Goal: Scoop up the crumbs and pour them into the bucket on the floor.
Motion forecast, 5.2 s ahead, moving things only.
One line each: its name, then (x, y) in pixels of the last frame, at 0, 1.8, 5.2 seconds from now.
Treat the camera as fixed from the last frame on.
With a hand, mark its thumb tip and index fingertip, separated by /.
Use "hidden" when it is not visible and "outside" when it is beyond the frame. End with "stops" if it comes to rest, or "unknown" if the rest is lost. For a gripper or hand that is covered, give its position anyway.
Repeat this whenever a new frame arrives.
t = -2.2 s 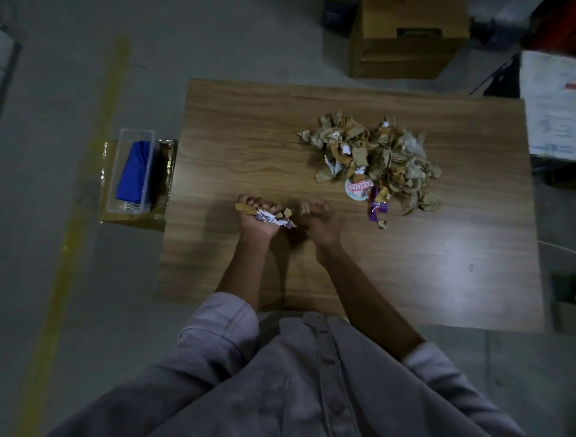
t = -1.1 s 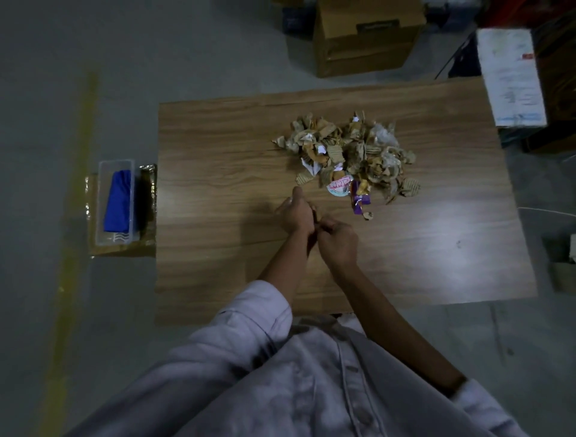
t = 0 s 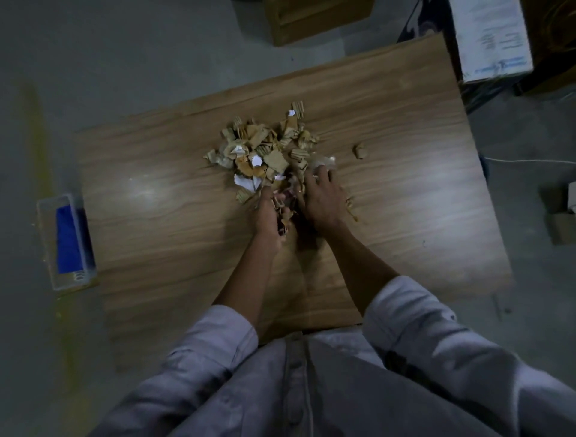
bunch of cardboard and paper scraps: (295, 198) (317, 234) (511, 157)
left hand: (271, 184)/(287, 199) (329, 210)/(313, 206) (508, 150)/(504, 161)
right hand: (296, 183)/(308, 174) (382, 206)/(327, 191) (529, 161)/(507, 168)

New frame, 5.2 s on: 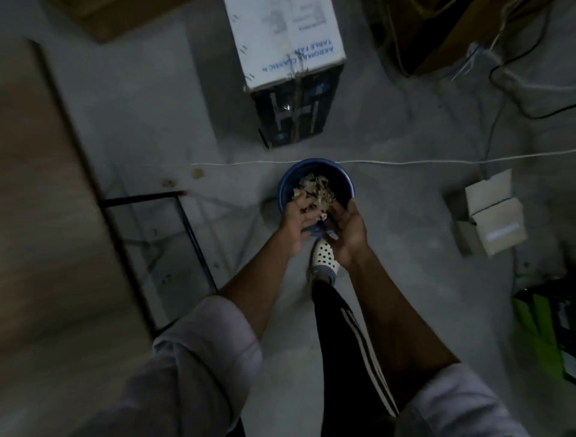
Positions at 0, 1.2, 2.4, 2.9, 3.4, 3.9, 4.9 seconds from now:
bunch of cardboard and paper scraps: (316, 198) outside hidden hidden hidden hidden hidden
left hand: (300, 193)/(312, 201) outside outside outside outside outside outside
right hand: (341, 200)/(327, 206) outside outside outside outside outside outside

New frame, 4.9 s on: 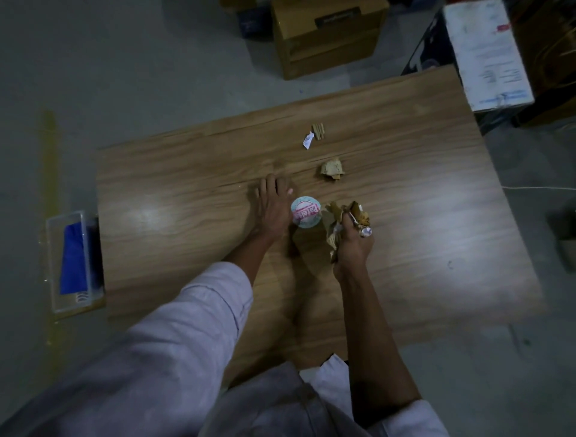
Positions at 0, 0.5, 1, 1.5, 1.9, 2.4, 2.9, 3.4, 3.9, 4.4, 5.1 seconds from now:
bunch of cardboard scraps and wrappers: (349, 224) (352, 225) (355, 225) (370, 228) (357, 222) (356, 254) (371, 264) (370, 259) (367, 250) (388, 245) (507, 305)

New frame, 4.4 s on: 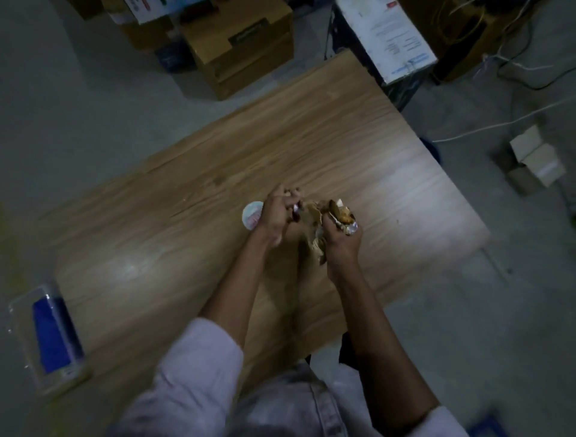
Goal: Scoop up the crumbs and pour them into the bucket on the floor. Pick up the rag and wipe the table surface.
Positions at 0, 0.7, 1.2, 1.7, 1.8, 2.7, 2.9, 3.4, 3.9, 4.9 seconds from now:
bunch of cardboard scraps and wrappers: (331, 223) (399, 228) (495, 199) (550, 132) (546, 130) (419, 158) (412, 163) stops
left hand: (301, 199)/(297, 197) (415, 229)/(455, 231) (550, 177)/(570, 197) outside outside (432, 139)/(429, 149) (422, 144)/(420, 152) (425, 135)/(423, 150) (475, 121)/(474, 133) (432, 259)/(391, 250)
right hand: (316, 214)/(321, 214) (441, 244)/(430, 232) outside/(574, 207) outside outside (441, 131)/(437, 136) (431, 139)/(429, 145) (439, 137)/(431, 147) (476, 131)/(467, 128) (454, 223)/(439, 220)

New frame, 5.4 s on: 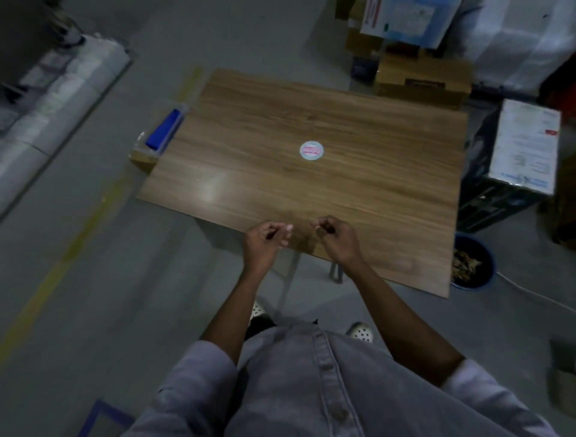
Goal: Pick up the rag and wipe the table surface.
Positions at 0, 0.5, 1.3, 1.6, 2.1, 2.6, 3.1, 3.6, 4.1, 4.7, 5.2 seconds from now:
blue rag: (164, 129) (164, 129) (164, 129) (164, 129) (161, 118) (109, 93) (100, 96) (104, 118) (124, 153) (178, 143) (255, 182)
left hand: (288, 227)/(287, 230) (177, 178)/(181, 184) (135, 145)/(144, 137) (150, 137)/(152, 138) (152, 123)/(153, 133) (103, 104)/(110, 101) (81, 74)/(102, 84) (87, 103)/(110, 115) (114, 129)/(134, 140) (178, 120)/(197, 138) (244, 137)/(260, 159)
right hand: (318, 229)/(311, 224) (211, 184)/(201, 181) (145, 132)/(140, 128) (145, 123)/(146, 124) (140, 116)/(138, 112) (118, 89)/(119, 100) (88, 92)/(117, 89) (91, 121)/(100, 120) (118, 145)/(123, 150) (161, 117)/(171, 120) (256, 180)/(272, 178)

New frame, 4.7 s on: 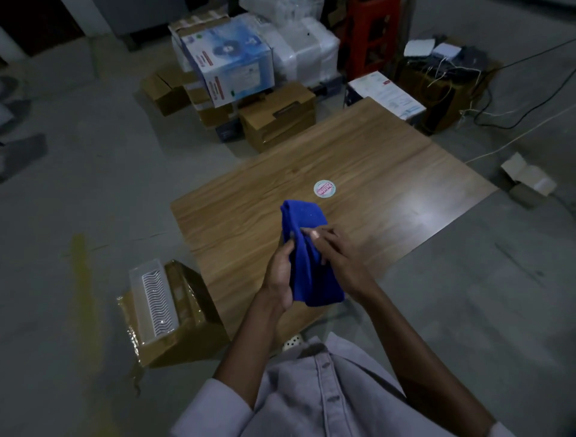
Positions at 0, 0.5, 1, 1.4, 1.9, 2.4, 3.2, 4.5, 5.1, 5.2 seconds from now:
blue rag: (311, 253) (374, 226) (476, 203) (483, 184) (463, 149) (420, 144) (416, 148) (374, 117) (374, 129) (377, 129)
left hand: (297, 234)/(312, 236) (344, 201)/(361, 207) (456, 189)/(460, 188) (494, 172)/(491, 173) (459, 139)/(457, 142) (395, 152)/(377, 152) (378, 139)/(363, 136) (371, 141)/(356, 137) stops
right hand: (313, 236)/(300, 237) (379, 222)/(385, 210) (497, 182)/(482, 174) (491, 176)/(483, 171) (462, 144)/(460, 130) (422, 147)/(416, 134) (398, 145)/(395, 131) (363, 110)/(365, 99) (364, 129)/(355, 119) (369, 130)/(357, 122)

